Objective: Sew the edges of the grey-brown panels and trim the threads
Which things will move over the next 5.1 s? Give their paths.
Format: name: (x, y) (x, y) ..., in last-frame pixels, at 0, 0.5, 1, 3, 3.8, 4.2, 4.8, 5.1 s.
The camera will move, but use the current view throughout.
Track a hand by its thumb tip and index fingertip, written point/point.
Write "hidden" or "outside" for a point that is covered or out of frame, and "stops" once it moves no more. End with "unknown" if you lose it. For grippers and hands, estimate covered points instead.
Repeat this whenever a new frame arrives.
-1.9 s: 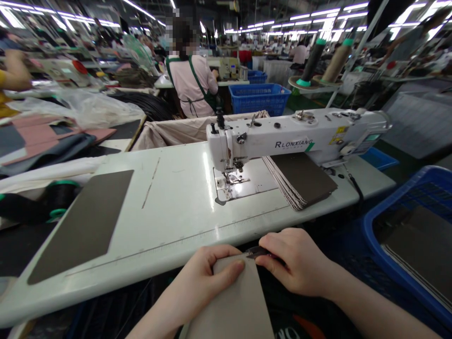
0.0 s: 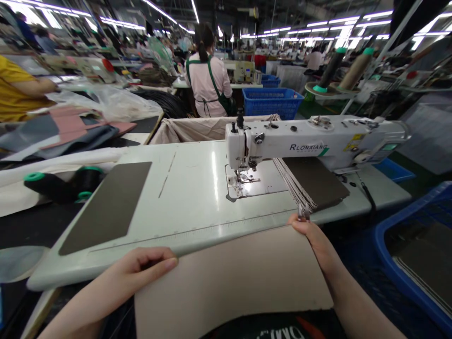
grey-brown panel: (232, 278) (230, 285) outside (127, 187) stops
grey-brown panel: (316, 181) (316, 181) (316, 181) (317, 176) (203, 225) (220, 220) (228, 216) (228, 215)
thread snips: (303, 216) (291, 215) (266, 196) (325, 203) (267, 195) (243, 192) stops
left hand: (180, 262)/(171, 281) (151, 264)/(157, 264) outside unknown
right hand: (292, 220)/(295, 228) (284, 220)/(283, 222) (258, 199)/(257, 209) (326, 201)/(317, 191) (243, 198)/(234, 189) (248, 194)/(239, 184) stops

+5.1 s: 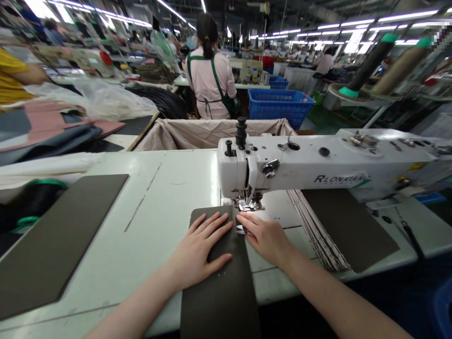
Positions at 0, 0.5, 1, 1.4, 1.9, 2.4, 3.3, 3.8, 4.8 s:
grey-brown panel: (219, 270) (217, 270) (214, 256) (215, 239) (215, 220) (214, 201) (209, 180) stops
left hand: (228, 255)/(234, 224) (227, 252)/(234, 224) (224, 249)/(233, 227) (224, 248)/(233, 228) (223, 246)/(233, 227) (223, 246)/(232, 228) (224, 242)/(231, 220) (224, 242)/(230, 220) (228, 240)/(225, 209)

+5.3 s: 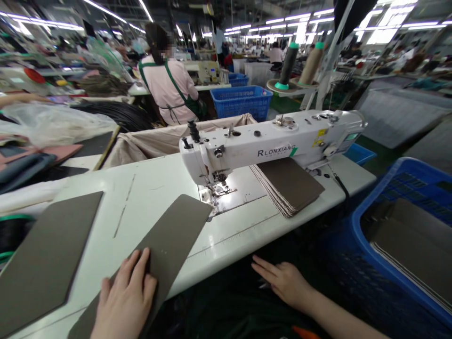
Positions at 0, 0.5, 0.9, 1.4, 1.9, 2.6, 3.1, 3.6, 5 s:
grey-brown panel: (190, 212) (199, 253) (200, 252) (200, 253) (193, 313) (183, 320) outside (25, 268) (38, 254)
thread snips: (266, 284) (268, 255) (264, 252) (270, 252) (272, 224) (267, 223) (244, 302) (255, 287) (301, 234)
right hand: (275, 283)/(254, 266) (269, 262)/(272, 267) (264, 258)/(267, 262) (260, 259)/(263, 243) (261, 229)/(256, 226) (254, 231)/(250, 228) (243, 310)/(250, 311) (251, 288)/(262, 296) (306, 228)/(288, 215)

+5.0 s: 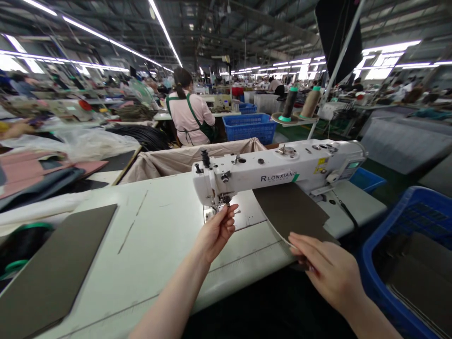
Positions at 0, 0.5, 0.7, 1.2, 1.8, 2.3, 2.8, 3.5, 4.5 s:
grey-brown panel: (293, 215) (229, 280) (207, 285) (200, 276) (203, 265) (203, 264) (203, 265) (202, 265) (197, 240)
thread snips: (302, 265) (230, 244) (210, 239) (222, 233) stops
left hand: (229, 209)/(237, 209) (204, 287)/(213, 268) (193, 289)/(188, 273) (198, 263)/(198, 240) (208, 248)/(210, 224) (207, 248)/(209, 224) (207, 248)/(209, 225) (205, 245)/(210, 224) (205, 245)/(211, 227)

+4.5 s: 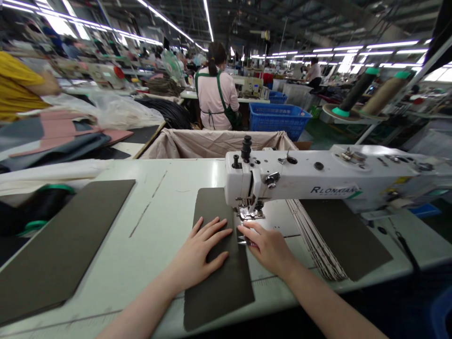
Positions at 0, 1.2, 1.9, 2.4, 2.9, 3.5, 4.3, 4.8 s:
grey-brown panel: (216, 243) (212, 198) (211, 187) (211, 187) (211, 187) (211, 186) (199, 303) (212, 296)
thread snips: (245, 241) (246, 241) (247, 242) (248, 242) (247, 242) (250, 242) (295, 338) (299, 312)
right hand: (251, 242)/(240, 227) (253, 243)/(239, 228) (254, 243)/(238, 228) (253, 244)/(239, 229) (253, 243)/(239, 229) (252, 244)/(240, 228) outside (299, 326)/(303, 330)

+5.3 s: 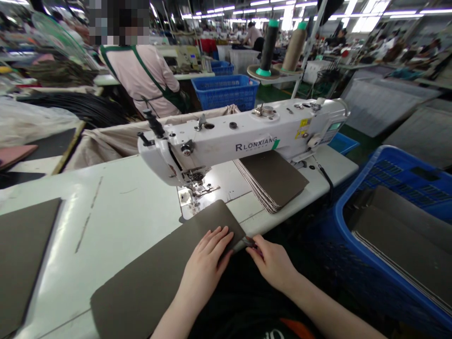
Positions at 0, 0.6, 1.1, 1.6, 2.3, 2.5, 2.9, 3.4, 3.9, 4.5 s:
left hand: (231, 253)/(235, 235) (230, 251)/(235, 235) (229, 251)/(235, 236) (241, 243)/(242, 236) (239, 246)/(240, 251) (239, 245)/(232, 258) (237, 242)/(233, 252) (241, 240)/(241, 236) (240, 240)/(242, 236) (243, 234)/(242, 238)

